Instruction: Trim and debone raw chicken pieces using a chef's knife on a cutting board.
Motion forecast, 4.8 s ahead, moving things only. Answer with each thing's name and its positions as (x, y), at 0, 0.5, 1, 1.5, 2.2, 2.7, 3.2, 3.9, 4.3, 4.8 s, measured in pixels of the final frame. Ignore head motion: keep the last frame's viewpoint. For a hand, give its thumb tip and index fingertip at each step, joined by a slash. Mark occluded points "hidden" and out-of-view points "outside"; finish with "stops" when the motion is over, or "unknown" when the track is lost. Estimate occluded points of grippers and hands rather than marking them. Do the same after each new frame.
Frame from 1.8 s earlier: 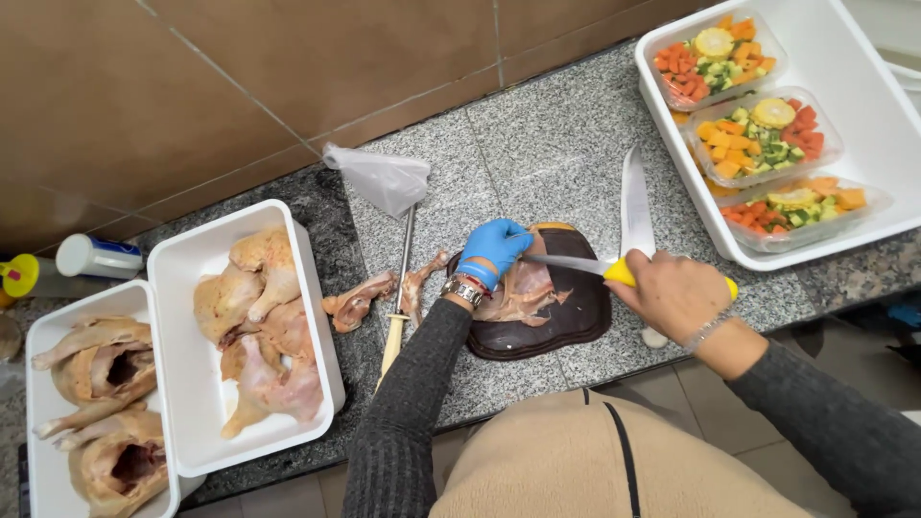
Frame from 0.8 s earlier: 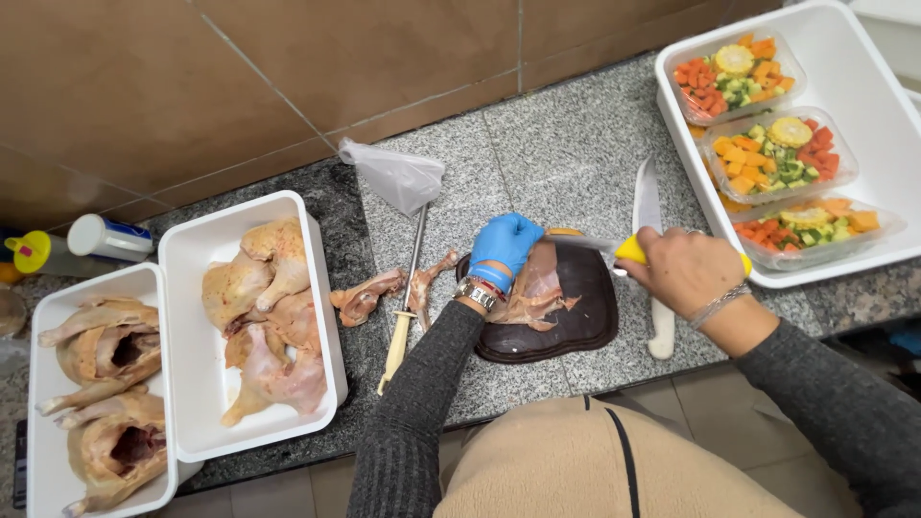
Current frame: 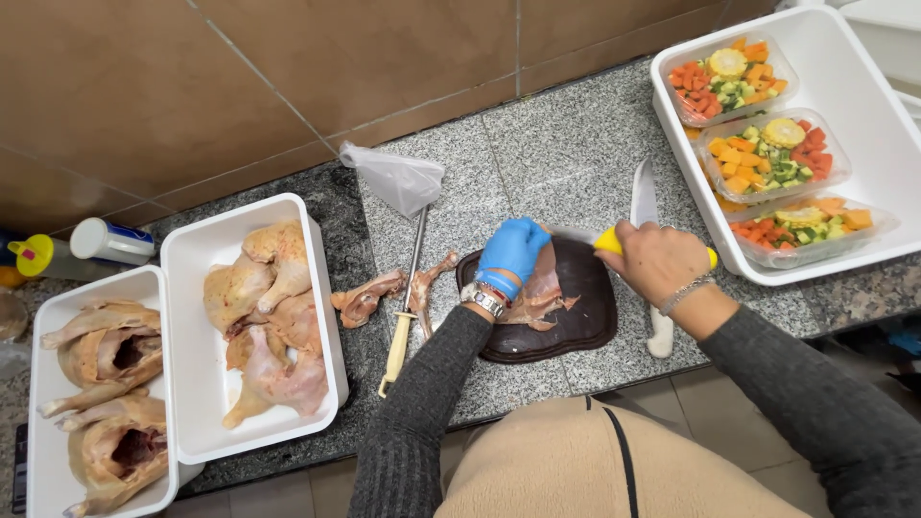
yellow-handled knife: (607, 240) (590, 324) (571, 323) (585, 413) (565, 328) (563, 341) (509, 426) (556, 379) (615, 337) (701, 360)
deboned raw chicken piece: (537, 288) (529, 283) (525, 283) (522, 276) (529, 290) (528, 288) (523, 292) (511, 299) (530, 294) (537, 291)
left hand: (548, 234)/(539, 239) (538, 293)/(505, 285) (495, 285)/(485, 290) (460, 273)/(453, 269) (505, 282)/(497, 278) (482, 296)/(481, 289) (470, 287)/(465, 285) (480, 325)/(489, 271) (527, 294)/(523, 257) (568, 287)/(582, 273)
right hand: (603, 258)/(634, 243) (600, 333)/(594, 342) (567, 338)/(586, 336) (587, 431)/(601, 424) (563, 342)/(582, 343) (560, 356)/(578, 358) (513, 433)/(525, 433) (553, 393)/(569, 402) (605, 350)/(620, 354) (698, 375)/(694, 382)

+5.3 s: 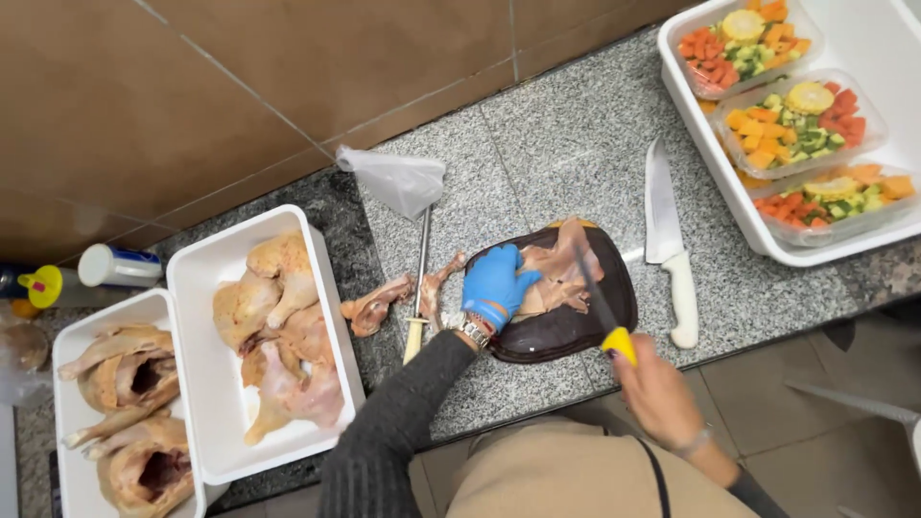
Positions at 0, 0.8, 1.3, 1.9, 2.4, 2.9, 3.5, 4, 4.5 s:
yellow-handled knife: (614, 335) (566, 314) (567, 317) (579, 403) (528, 360) (580, 394) (563, 336) (565, 329) (558, 324)
deboned raw chicken piece: (557, 272) (558, 271) (550, 278) (550, 279) (545, 278) (544, 288) stops
left hand: (540, 277)/(516, 266) (527, 269)/(513, 274) (511, 283)/(510, 281) (516, 285)/(497, 282) (498, 295)/(491, 288) (490, 314)/(486, 266) (492, 293)/(493, 281) (517, 286)/(500, 279) (508, 273)/(497, 277)
right hand: (623, 353)/(627, 348) (567, 329)/(585, 324) (563, 330)/(581, 318) (578, 416)/(592, 403) (526, 379)/(545, 376) (577, 414)/(594, 420) (562, 350)/(585, 344) (565, 347)/(586, 342) (556, 340)/(578, 332)

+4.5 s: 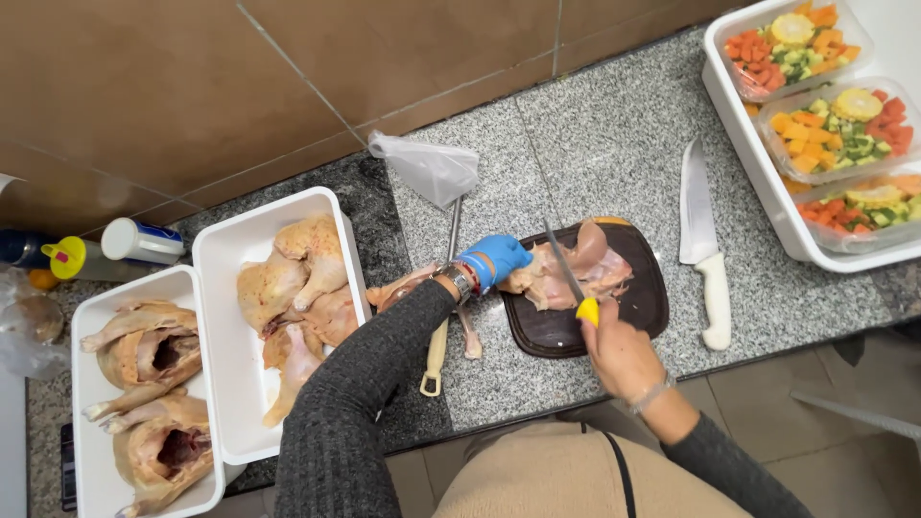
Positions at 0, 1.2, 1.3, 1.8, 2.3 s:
yellow-handled knife: (584, 305) (553, 354) (580, 396) (598, 348) (575, 357)
left hand: (530, 257)/(518, 262) (476, 266)/(471, 266) (463, 264)/(459, 267) (522, 311)/(503, 286) (503, 295)/(499, 297)
right hand: (583, 321)/(604, 314) (558, 375)/(574, 361) (582, 410)/(598, 393) (596, 370)/(617, 360) (577, 379)/(596, 369)

